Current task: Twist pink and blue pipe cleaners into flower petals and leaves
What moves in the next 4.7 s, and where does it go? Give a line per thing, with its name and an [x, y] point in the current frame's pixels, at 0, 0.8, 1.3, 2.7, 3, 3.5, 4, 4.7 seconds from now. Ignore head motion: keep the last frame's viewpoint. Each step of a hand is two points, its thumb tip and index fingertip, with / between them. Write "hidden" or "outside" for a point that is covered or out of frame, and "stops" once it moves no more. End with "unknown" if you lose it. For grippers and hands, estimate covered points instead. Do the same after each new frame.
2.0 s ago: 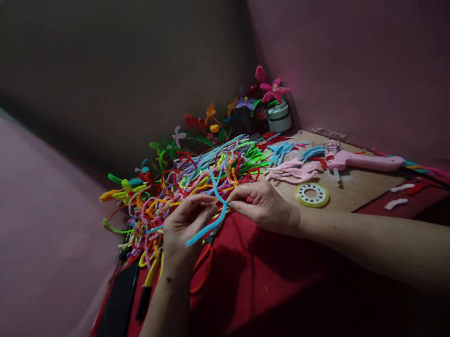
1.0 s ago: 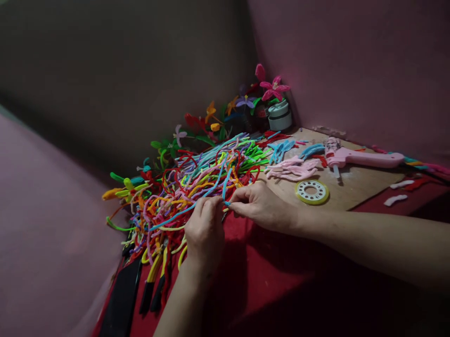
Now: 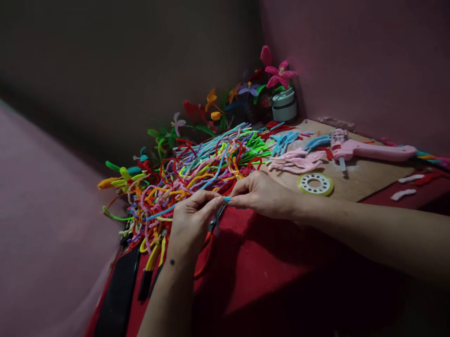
light blue pipe cleaner petal: [227, 199] [230, 203] [231, 203] [235, 185] [233, 190] [226, 193] [224, 194] [228, 190]
left hand: [225, 199]/[224, 203] [223, 194]/[224, 199] [220, 194]/[221, 196] [234, 206]/[241, 208] [231, 204]/[231, 200] [229, 207]/[232, 206] [232, 208]/[233, 199] [229, 202]/[226, 202]
right hand: [229, 201]/[231, 209] [228, 209]/[239, 219] [229, 210]/[232, 223] [234, 192]/[240, 195] [236, 197]/[240, 199] [236, 201]/[230, 208] [236, 204]/[220, 206] [234, 202]/[232, 204]

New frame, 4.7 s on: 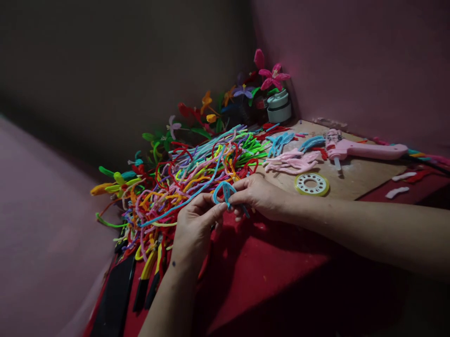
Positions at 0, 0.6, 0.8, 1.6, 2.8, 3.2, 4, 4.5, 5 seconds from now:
light blue pipe cleaner petal: [225, 193] [226, 192] [229, 191] [231, 195] [232, 194] [228, 196] [214, 190] [217, 189] [220, 193]
left hand: [226, 205]/[223, 206] [231, 210]/[225, 202] [236, 210]/[223, 195] [231, 204]/[232, 211] [233, 206]/[231, 214] [233, 208]/[231, 216] [220, 203]/[222, 205] [221, 203]/[223, 203] [226, 206]/[223, 208]
right hand: [231, 206]/[229, 207] [224, 198]/[231, 204] [226, 197]/[234, 201] [227, 193]/[233, 202] [233, 202]/[222, 187] [233, 202]/[225, 197] [226, 203]/[233, 207] [225, 193]/[229, 193] [228, 198]/[235, 204]

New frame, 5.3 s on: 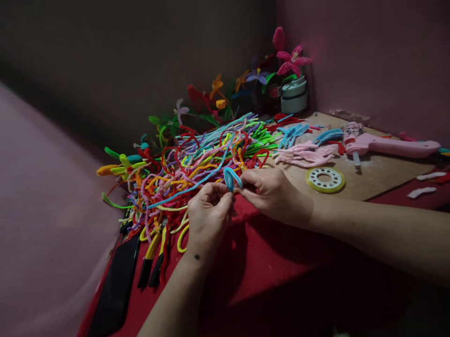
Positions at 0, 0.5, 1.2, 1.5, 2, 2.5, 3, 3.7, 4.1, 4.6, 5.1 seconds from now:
light blue pipe cleaner petal: [231, 180] [226, 178] [232, 174] [237, 182] [240, 182] [237, 181] [238, 180] [236, 182] [233, 183] [229, 185] [222, 184]
left hand: [235, 194]/[231, 193] [232, 192]/[229, 190] [234, 188]/[232, 182] [235, 189]/[236, 185] [233, 192]/[235, 194] [240, 188]/[238, 195] [240, 190]/[236, 199] [237, 193]/[232, 202] [235, 194]/[235, 197] [235, 191]/[233, 204] [221, 187]/[217, 180]
right hand: [242, 188]/[247, 196] [236, 185]/[238, 194] [239, 189]/[233, 190] [235, 173]/[234, 177] [235, 170]/[242, 176] [237, 175]/[238, 183] [238, 168]/[241, 176] [237, 166]/[242, 174] [231, 170]/[236, 178] [228, 171]/[235, 180] [213, 186]/[225, 198]

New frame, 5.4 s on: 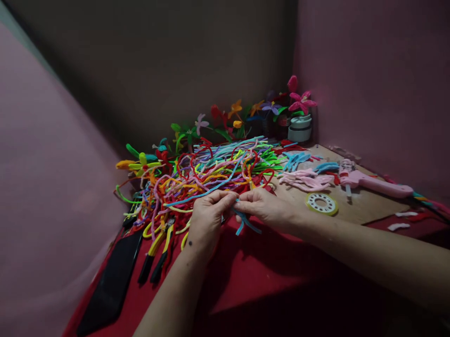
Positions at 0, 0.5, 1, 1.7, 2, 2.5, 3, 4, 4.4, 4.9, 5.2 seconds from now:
light blue pipe cleaner petal: [240, 213] [242, 213] [239, 202] [244, 193] [243, 194] [245, 186] [244, 188] [239, 205] [242, 207] stops
left hand: [237, 195]/[238, 198] [236, 196]/[236, 204] [234, 192]/[234, 198] [239, 200]/[237, 202] [245, 200]/[240, 203] [241, 195]/[240, 196] [252, 202]/[249, 207] [243, 197]/[241, 201] [240, 195]/[238, 197] [241, 197]/[239, 203] [242, 197]/[238, 205]
right hand: [230, 208]/[243, 221] [239, 216]/[247, 225] [237, 205]/[247, 212] [246, 198]/[253, 206] [241, 195]/[248, 208] [243, 197]/[252, 203] [246, 197]/[254, 203] [243, 212]/[249, 218] [244, 211]/[251, 218] stops

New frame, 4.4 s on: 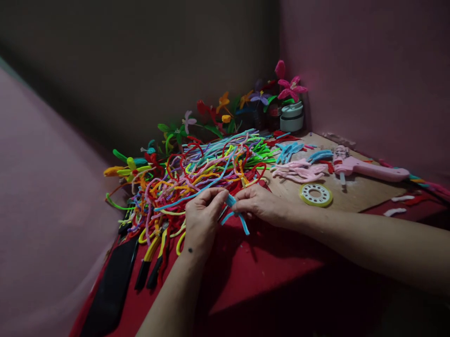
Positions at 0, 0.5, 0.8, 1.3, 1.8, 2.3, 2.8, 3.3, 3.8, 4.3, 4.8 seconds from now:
light blue pipe cleaner petal: [232, 206] [232, 206] [232, 207] [234, 192] [238, 181] [242, 173] [243, 175] [238, 183] stops
scissors with red and yellow handles: [181, 243] [181, 243] [181, 243] [181, 243] [181, 243] [181, 243] [202, 237] [212, 231] [223, 224] [224, 226] [214, 222]
left hand: [230, 194]/[229, 195] [230, 196]/[230, 202] [232, 196]/[228, 204] [234, 200]/[231, 205] [234, 195]/[233, 201] [223, 216]/[220, 217] [196, 244]/[201, 229] [200, 238]/[211, 213] [210, 232]/[223, 204] [218, 228]/[224, 217] [208, 223]/[212, 220]
right hand: [235, 210]/[243, 217] [237, 213]/[245, 217] [235, 212]/[244, 215] [234, 199]/[243, 206] [237, 186]/[245, 195] [238, 181]/[244, 189] [241, 184]/[246, 184] [237, 191]/[241, 193] [240, 200]/[245, 200] [240, 202]/[244, 200] [238, 195]/[243, 197]

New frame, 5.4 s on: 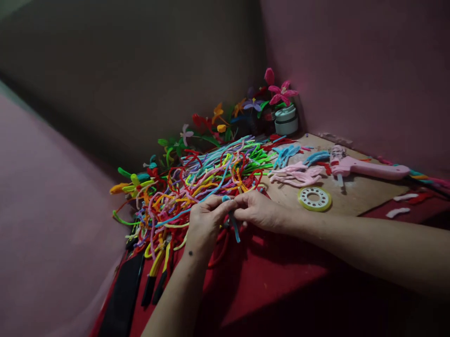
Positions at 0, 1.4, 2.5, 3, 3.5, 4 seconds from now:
light blue pipe cleaner strand: hidden hidden hidden hidden [128, 210] [125, 219]
left hand: [234, 202]/[235, 205] [256, 147]/[256, 153] [156, 201]/[160, 198] [138, 218]/[139, 214] [129, 215]/[128, 215] [127, 228]/[125, 226]

